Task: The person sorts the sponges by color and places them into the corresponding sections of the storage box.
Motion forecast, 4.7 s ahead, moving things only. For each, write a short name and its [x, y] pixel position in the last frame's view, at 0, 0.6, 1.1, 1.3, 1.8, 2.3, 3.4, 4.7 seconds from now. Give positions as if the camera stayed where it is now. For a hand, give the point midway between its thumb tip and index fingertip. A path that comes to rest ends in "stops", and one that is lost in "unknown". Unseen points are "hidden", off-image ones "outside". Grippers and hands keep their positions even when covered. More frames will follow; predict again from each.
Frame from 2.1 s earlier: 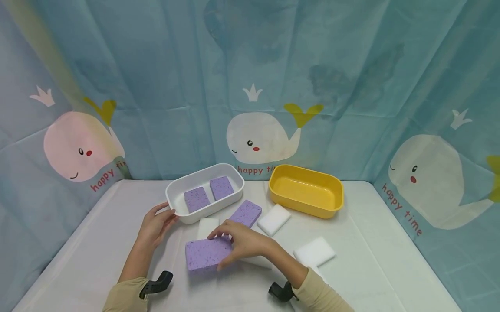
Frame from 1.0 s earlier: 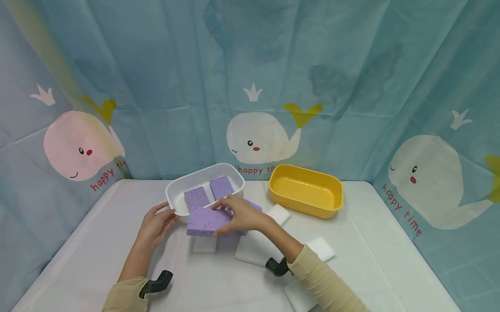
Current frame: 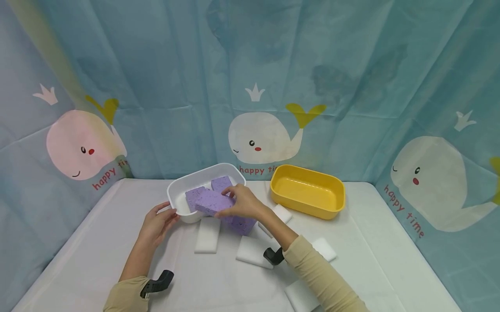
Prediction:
purple sponge: [215, 203] [218, 192] [220, 185] [220, 183] [221, 179] [221, 178] [222, 185] [222, 185]
right hand: [213, 207] [217, 196] [218, 188] [218, 185] [218, 180] [218, 178] [223, 178] [226, 190]

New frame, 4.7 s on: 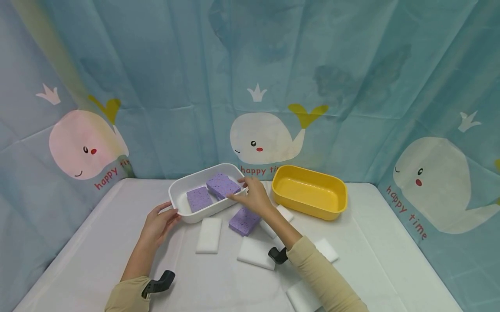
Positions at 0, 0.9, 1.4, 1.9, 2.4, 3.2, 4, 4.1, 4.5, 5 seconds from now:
purple sponge: [245, 220] [245, 220] [245, 220] [245, 219] [245, 218] [245, 217] [242, 210] [242, 210] [240, 209] [235, 204]
right hand: [227, 191] [231, 200] [234, 207] [236, 215] [236, 219] [236, 214] [235, 210] [234, 209] [233, 207] [229, 203]

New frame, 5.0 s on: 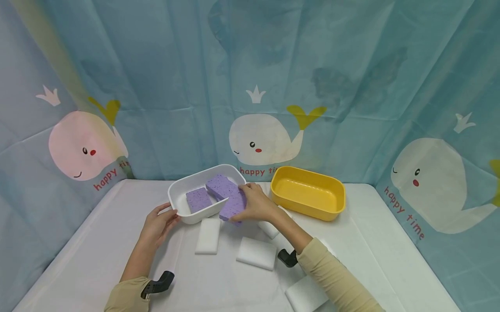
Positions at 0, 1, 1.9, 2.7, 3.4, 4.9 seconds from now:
purple sponge: [234, 205] [220, 200] [206, 195] [198, 192] [195, 196] [197, 198]
right hand: [229, 204] [215, 199] [200, 194] [190, 190] [184, 190] [193, 190]

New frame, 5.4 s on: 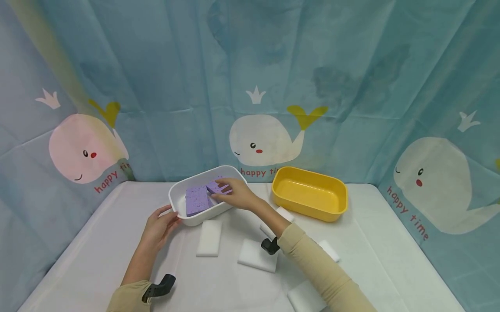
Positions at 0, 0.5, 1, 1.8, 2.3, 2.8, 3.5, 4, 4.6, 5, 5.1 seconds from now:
left hand: [166, 210] [166, 211] [166, 210] [176, 207] [185, 208] [199, 216] [207, 229] [208, 231] stops
right hand: [208, 190] [224, 185] [237, 186] [270, 183] [284, 183] [301, 184] [322, 189] [337, 193] [345, 198] [345, 204] [345, 205]

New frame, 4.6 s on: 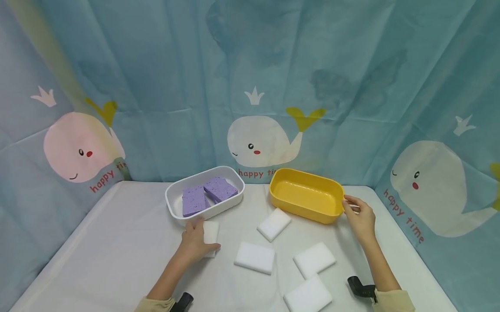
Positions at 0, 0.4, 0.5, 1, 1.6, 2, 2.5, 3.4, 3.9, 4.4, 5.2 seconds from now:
white sponge: [209, 237] [210, 237] [211, 236] [215, 234] [222, 229] [229, 224] [241, 218] [266, 203] [279, 194] [291, 189] [294, 183]
left hand: [204, 234] [204, 234] [205, 234] [209, 235] [215, 231] [222, 227] [235, 221] [260, 205] [274, 196] [285, 191] [289, 185]

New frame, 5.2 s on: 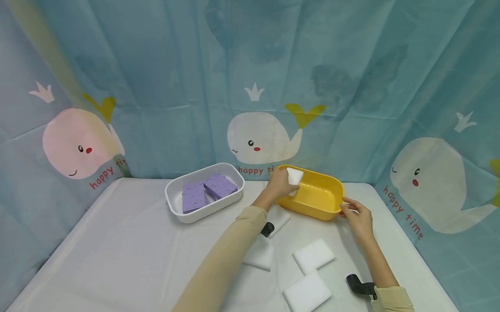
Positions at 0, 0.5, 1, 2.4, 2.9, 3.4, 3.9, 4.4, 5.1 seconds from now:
white sponge: [294, 180] [287, 190] stops
left hand: [289, 183] [286, 180] [285, 180] [272, 202] [264, 215] [258, 231] [256, 251] [252, 259] [252, 257]

